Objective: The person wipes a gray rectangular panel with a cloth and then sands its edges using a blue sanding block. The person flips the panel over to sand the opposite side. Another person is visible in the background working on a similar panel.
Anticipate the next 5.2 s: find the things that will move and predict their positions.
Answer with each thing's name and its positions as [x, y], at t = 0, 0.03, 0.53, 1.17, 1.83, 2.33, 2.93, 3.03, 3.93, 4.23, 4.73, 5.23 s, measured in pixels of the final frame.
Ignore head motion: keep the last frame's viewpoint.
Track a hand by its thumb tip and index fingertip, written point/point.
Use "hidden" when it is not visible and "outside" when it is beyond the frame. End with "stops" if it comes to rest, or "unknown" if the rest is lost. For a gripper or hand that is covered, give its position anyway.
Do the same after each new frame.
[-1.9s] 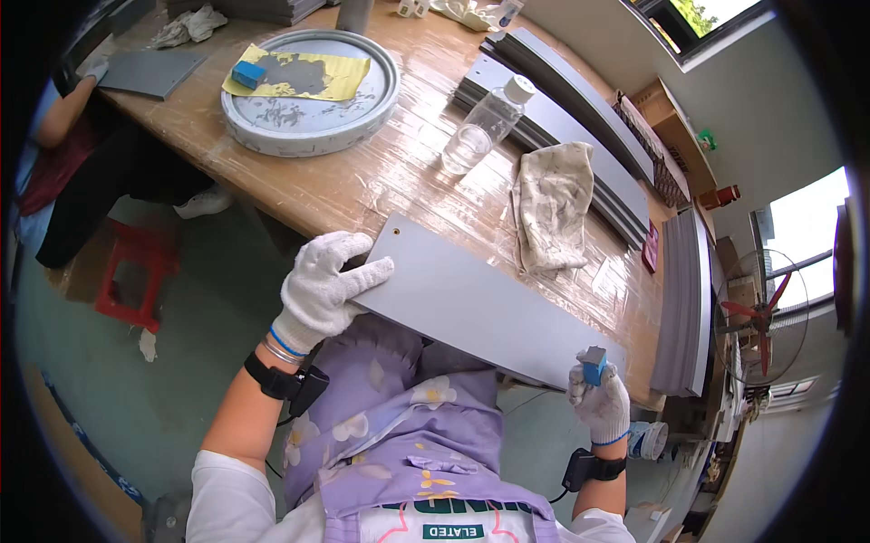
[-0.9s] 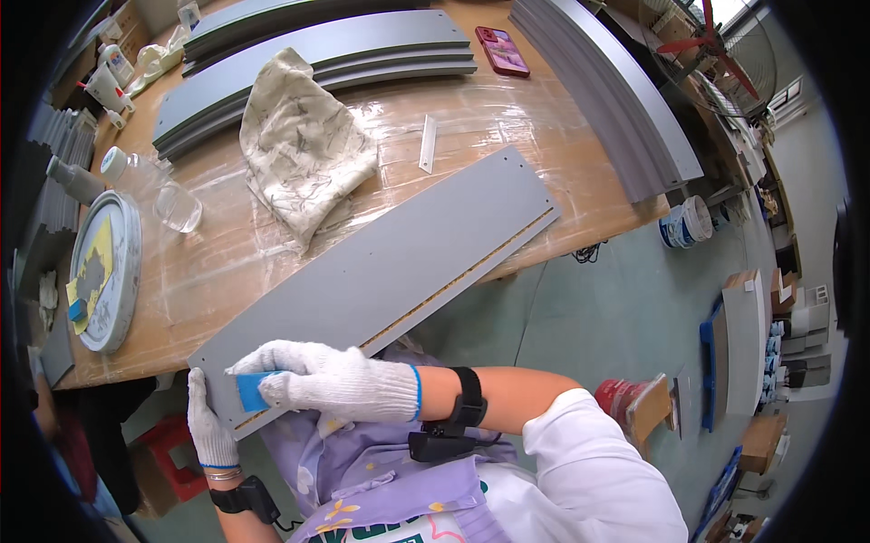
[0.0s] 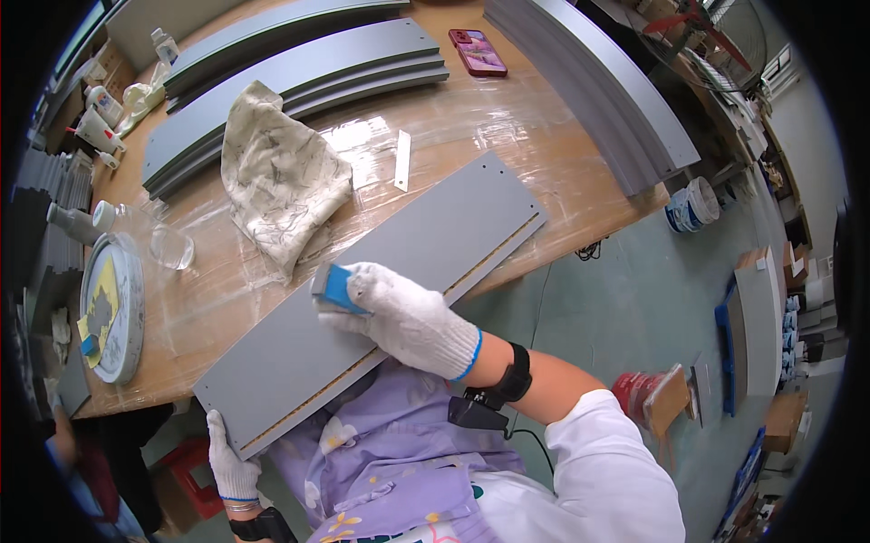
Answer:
gray rectangular panel: [381, 271] [381, 275] [339, 324] [294, 364] [267, 363] [225, 390] [225, 403] [222, 406] [224, 391] [204, 397] [215, 390] [217, 388]
blue sanding block: [337, 288] [319, 308] [584, 150] [253, 470] [248, 371] [146, 429] [173, 457] [177, 460] [131, 365] [133, 329] [146, 338] [129, 349]
left hand: [205, 414]/[227, 402] [208, 415]/[230, 404] [214, 436]/[235, 425] [220, 456]/[253, 424] [266, 411]/[272, 391] [217, 410]/[238, 382] [206, 407]/[230, 379] [207, 415]/[230, 383] [225, 419]/[248, 392] [213, 434]/[236, 406] [227, 431]/[247, 401] [229, 430]/[250, 399]
right hand: [364, 271]/[336, 270] [332, 291]/[310, 290] [595, 145]/[573, 138] [248, 464]/[245, 451] [234, 354]/[233, 351] [157, 444]/[127, 406] [173, 451]/[170, 460] [172, 450]/[172, 460] [126, 371]/[120, 351] [119, 334]/[127, 317] [139, 341]/[141, 333] [116, 349]/[123, 341]

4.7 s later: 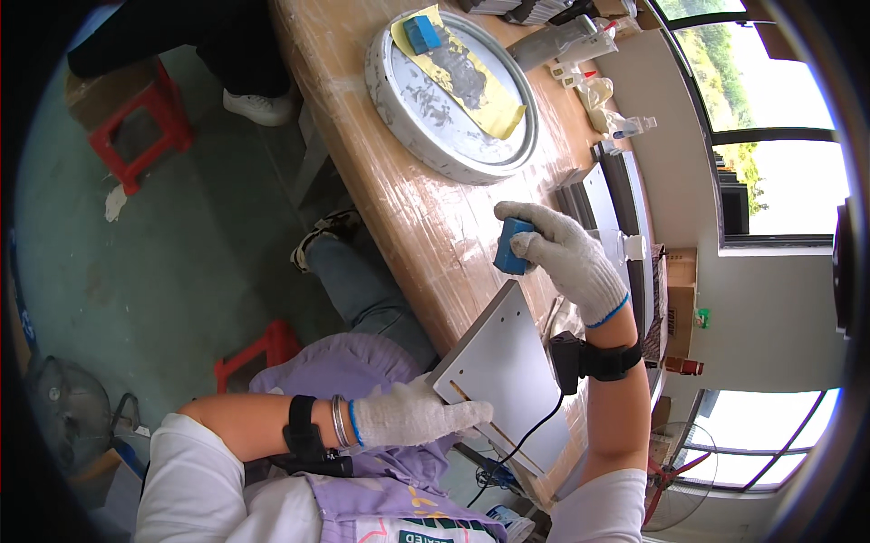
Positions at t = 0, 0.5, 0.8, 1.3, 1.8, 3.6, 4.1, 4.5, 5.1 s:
gray rectangular panel: [517, 387] [520, 390] [506, 378] [490, 378] [489, 389] [473, 392] [482, 374] [483, 367] [508, 397]
blue sanding block: [514, 246] [534, 249] [531, 242] [470, 275] [451, 295] [425, 315] [509, 247] [476, 267] [489, 293]
left hand: [491, 413]/[492, 403] [493, 415]/[494, 404] [470, 391]/[470, 389] [448, 373]/[447, 366] [450, 369]/[447, 368] [450, 367]/[449, 360] [439, 377]/[441, 366] [433, 382]/[442, 370] [422, 373]/[435, 370]
right hand: [517, 240]/[502, 215] [545, 235]/[520, 210] [530, 245]/[531, 210] [465, 293]/[473, 248] [454, 313]/[454, 264] [446, 336]/[420, 287] [505, 260]/[514, 223] [479, 277]/[490, 243] [483, 304]/[507, 279]

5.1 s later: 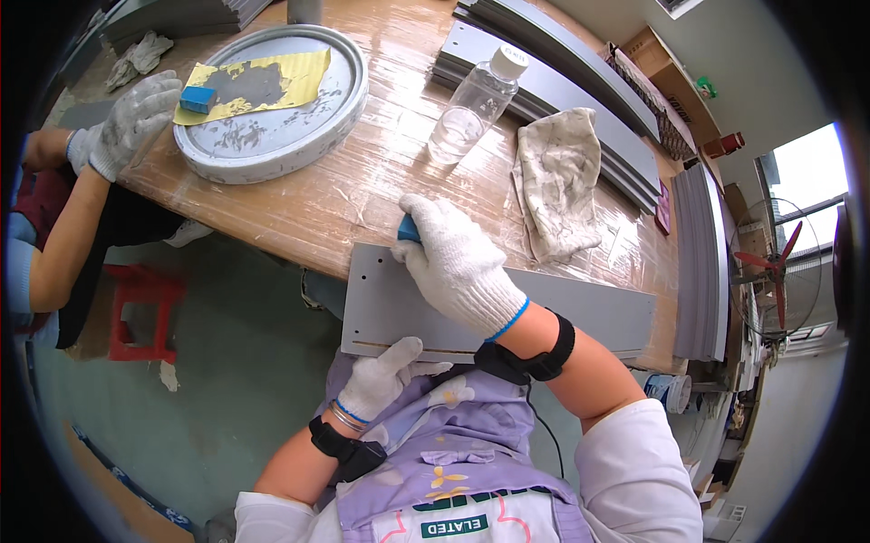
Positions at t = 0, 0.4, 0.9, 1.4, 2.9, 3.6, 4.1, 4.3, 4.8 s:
gray rectangular panel: [523, 310] [525, 313] [517, 318] [518, 314] [504, 308] [509, 311] [515, 313] [506, 315] [504, 324]
blue sanding block: [409, 231] [470, 243] [514, 254] [527, 257] [309, 61] [307, 58] [487, 184] [535, 243] [526, 260]
left hand: [416, 341]/[430, 329] [406, 345]/[421, 340] [403, 349]/[419, 343] [401, 350]/[417, 345] [431, 359]/[445, 355] [435, 362]/[451, 361] [423, 367]/[441, 350] [420, 368]/[430, 358] [411, 373]/[423, 362]
right hand: [410, 245]/[418, 204] [469, 258]/[480, 217] [517, 268]/[525, 231] [523, 268]/[533, 229] [301, 67]/[314, 36] [314, 43]/[316, 45] [496, 186]/[493, 153] [531, 259]/[541, 208] [529, 278]/[531, 234]

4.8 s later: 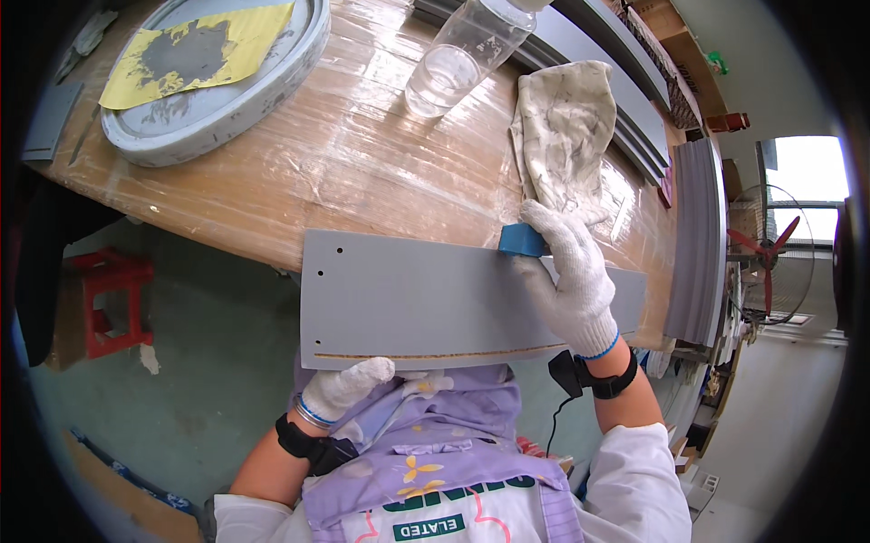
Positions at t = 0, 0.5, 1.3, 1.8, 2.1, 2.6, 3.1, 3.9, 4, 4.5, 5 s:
gray rectangular panel: [492, 305] [491, 305] [494, 305] [494, 299] [493, 304] [504, 295] [494, 302] [508, 307] [511, 307] [505, 302] [509, 296]
blue sanding block: [523, 240] [524, 240] [547, 232] [494, 225] [462, 229] [365, 218] [488, 239] [628, 268] [620, 268] [646, 272] [659, 273]
left hand: [387, 364]/[400, 349] [391, 366]/[417, 343] [384, 361]/[414, 344] [379, 363]/[399, 351] [379, 363]/[393, 356] [376, 347]/[387, 344] [367, 351]/[383, 347] [350, 349]/[370, 345] [348, 347]/[367, 344] [342, 341]/[360, 320] [335, 338]/[351, 316]
right hand: [525, 262]/[531, 210] [527, 261]/[536, 208] [567, 217]/[557, 204] [495, 240]/[499, 185] [474, 242]/[466, 191] [387, 240]/[363, 175] [512, 253]/[505, 200] [629, 271]/[630, 239] [625, 270]/[628, 238] [644, 279]/[646, 248] [658, 273]/[662, 250]

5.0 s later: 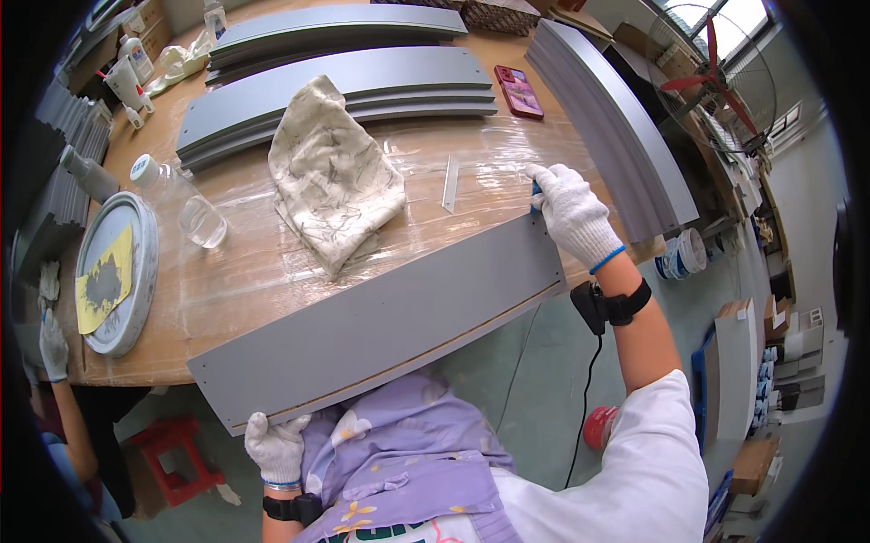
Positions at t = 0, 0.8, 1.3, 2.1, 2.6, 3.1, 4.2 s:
blue sanding block: [537, 197] [541, 194] [561, 184] [560, 188] [554, 201] stops
right hand: [536, 197]/[521, 171] [548, 187]/[536, 168] [566, 187]/[552, 168] [567, 178]/[557, 155] [571, 179]/[556, 167] [544, 196]/[546, 168] [553, 192]/[549, 166]

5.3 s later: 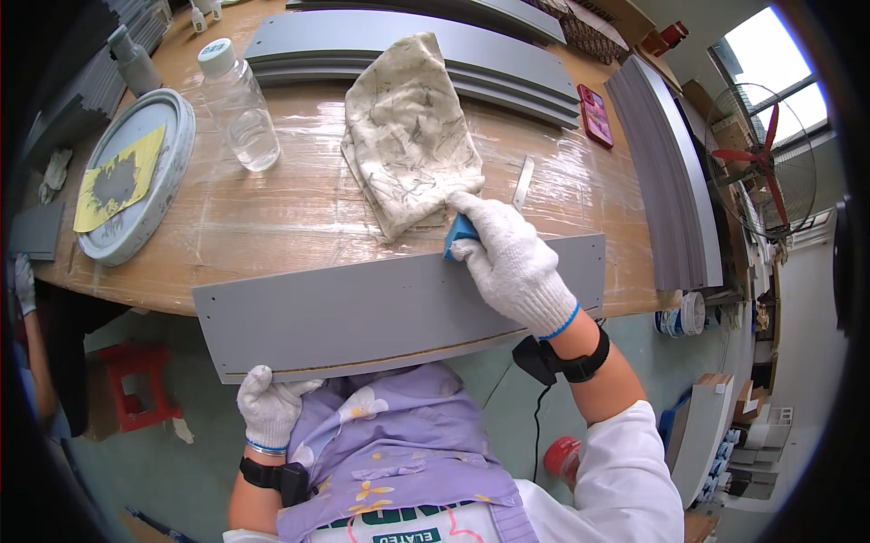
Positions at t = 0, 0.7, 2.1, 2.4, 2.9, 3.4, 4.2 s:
gray rectangular panel: [415, 310] [392, 305] [430, 305] [419, 301] [416, 292] [414, 291] [416, 283]
blue sanding block: [459, 236] [290, 263] [611, 233] [598, 235] [603, 257] [605, 325] [582, 341]
left hand: [260, 369]/[275, 349] [276, 373]/[291, 363] [255, 370]/[264, 356] [248, 363]/[250, 336] [241, 363]/[246, 335] [234, 364]/[243, 334] [234, 355]/[240, 332]
right hand: [465, 246]/[457, 201] [302, 273]/[276, 229] [618, 236]/[615, 209] [611, 234]/[615, 207] [608, 255]/[611, 238] [609, 324]/[614, 301] [570, 344]/[606, 334]

